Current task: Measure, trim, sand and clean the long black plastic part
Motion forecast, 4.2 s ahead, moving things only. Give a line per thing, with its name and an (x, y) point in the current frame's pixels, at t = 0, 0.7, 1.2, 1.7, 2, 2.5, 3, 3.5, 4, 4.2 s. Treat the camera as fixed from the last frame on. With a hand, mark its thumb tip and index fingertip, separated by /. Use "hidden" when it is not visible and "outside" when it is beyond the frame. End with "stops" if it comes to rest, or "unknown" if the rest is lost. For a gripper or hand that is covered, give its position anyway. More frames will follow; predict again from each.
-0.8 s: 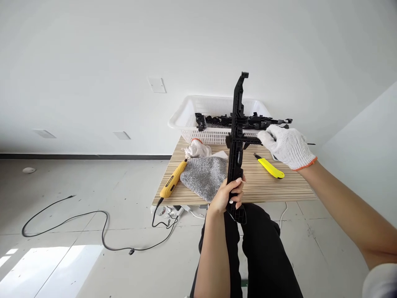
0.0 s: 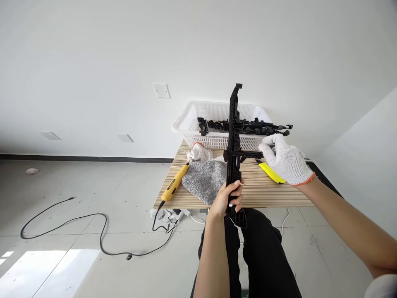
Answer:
long black plastic part: (234, 154) (224, 154) (223, 159) (227, 155) (227, 157) (227, 158) (228, 157) (232, 157) (230, 143) (234, 143)
black caliper: (249, 155) (247, 149) (244, 168) (245, 170) (241, 173) (241, 173) (243, 171) (245, 170) (243, 160) (243, 163)
left hand: (240, 180)/(242, 184) (236, 185)/(238, 178) (238, 189)/(235, 175) (235, 173)/(234, 172) (234, 174)/(232, 175) (234, 174)/(232, 175) (235, 175)/(233, 176) (231, 174)/(234, 174) (223, 164)/(231, 168) (225, 167)/(231, 171)
right hand: (262, 146)/(267, 142) (263, 150)/(255, 142) (256, 171)/(252, 165) (255, 168)/(249, 175) (247, 174)/(250, 182) (250, 173)/(250, 182) unknown

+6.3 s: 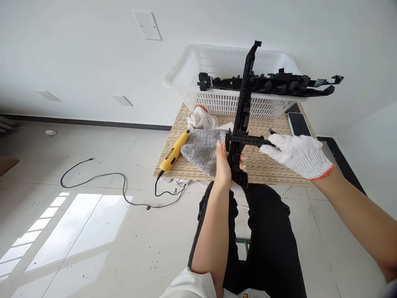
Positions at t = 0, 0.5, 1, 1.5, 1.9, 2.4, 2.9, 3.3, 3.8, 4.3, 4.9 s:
black caliper: (253, 140) (254, 141) (253, 142) (259, 137) (234, 135) (253, 117) (254, 132) stops
left hand: (219, 138)/(237, 145) (221, 139)/(241, 146) (219, 140)/(238, 148) (220, 139)/(236, 146) (233, 145)/(243, 147) (244, 149)/(245, 146) (242, 149)/(243, 152) (244, 149)/(244, 155) (243, 148)/(234, 142) (244, 149)/(230, 137) (250, 152)/(243, 149)
right hand: (274, 143)/(266, 146) (261, 147)/(281, 147) (267, 148)/(279, 150) (272, 144)/(285, 147) (242, 146)/(252, 151) (261, 132)/(268, 131) (265, 140)/(274, 136) (262, 144)/(281, 146) (263, 142)/(279, 142) (260, 144)/(283, 145) (270, 140)/(282, 144)

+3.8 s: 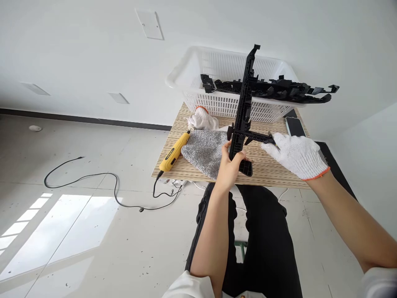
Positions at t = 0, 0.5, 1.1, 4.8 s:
left hand: (245, 150)/(236, 144) (246, 151)/(231, 139) (252, 154)/(245, 151) (254, 168)/(249, 153)

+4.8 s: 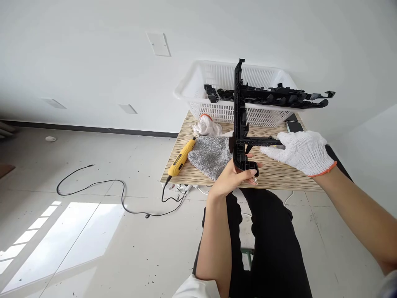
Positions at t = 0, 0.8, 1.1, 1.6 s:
long black plastic part: (240, 118) (242, 117) (243, 116) (240, 108)
left hand: (258, 170)/(253, 157) (259, 172)/(255, 158) (256, 164)/(256, 153) (254, 158)/(254, 158)
right hand: (265, 147)/(284, 147) (270, 146)/(286, 151) (271, 149)/(282, 148) (256, 147)/(262, 154)

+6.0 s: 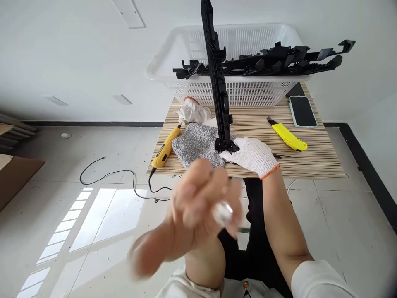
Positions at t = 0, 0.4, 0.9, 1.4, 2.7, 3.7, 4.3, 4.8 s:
long black plastic part: (218, 79) (221, 72) (218, 90) (232, 85) (228, 84) stops
black caliper: (232, 147) (232, 142) (221, 122) (226, 122) (231, 133) (238, 134) (236, 126) (232, 132)
left hand: (199, 197)/(203, 188) (196, 142)/(194, 130) (224, 144)/(225, 140) (226, 141)/(227, 141) (220, 137)/(210, 137) (223, 137)/(213, 137) (222, 136)/(206, 127) (225, 137)/(202, 123)
right hand: (219, 152)/(233, 151) (220, 147)/(232, 153) (220, 124)/(229, 146) (226, 115)/(230, 125) (248, 129)/(248, 138) (248, 135)/(245, 125) (246, 131)/(240, 115) (243, 137)/(230, 117)

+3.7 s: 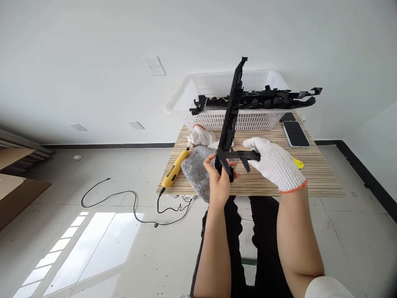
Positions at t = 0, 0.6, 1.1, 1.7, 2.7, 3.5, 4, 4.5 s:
long black plastic part: (231, 118) (230, 118) (230, 117) (229, 117) (230, 116) (224, 115) (215, 115) (217, 115)
black caliper: (239, 156) (237, 149) (234, 154) (244, 147) (231, 150) (228, 152) (226, 155) (226, 150)
left hand: (227, 159)/(218, 158) (226, 158)/(212, 150) (229, 159)/(208, 147) (221, 157)/(213, 148) (222, 157)/(207, 146) (224, 159)/(204, 149) stops
right hand: (248, 156)/(245, 148) (246, 153)/(240, 140) (244, 158)/(232, 142) (250, 154)/(247, 147) (243, 151)/(245, 157) (235, 156)/(241, 161) (236, 159)/(240, 162) (238, 153)/(235, 150)

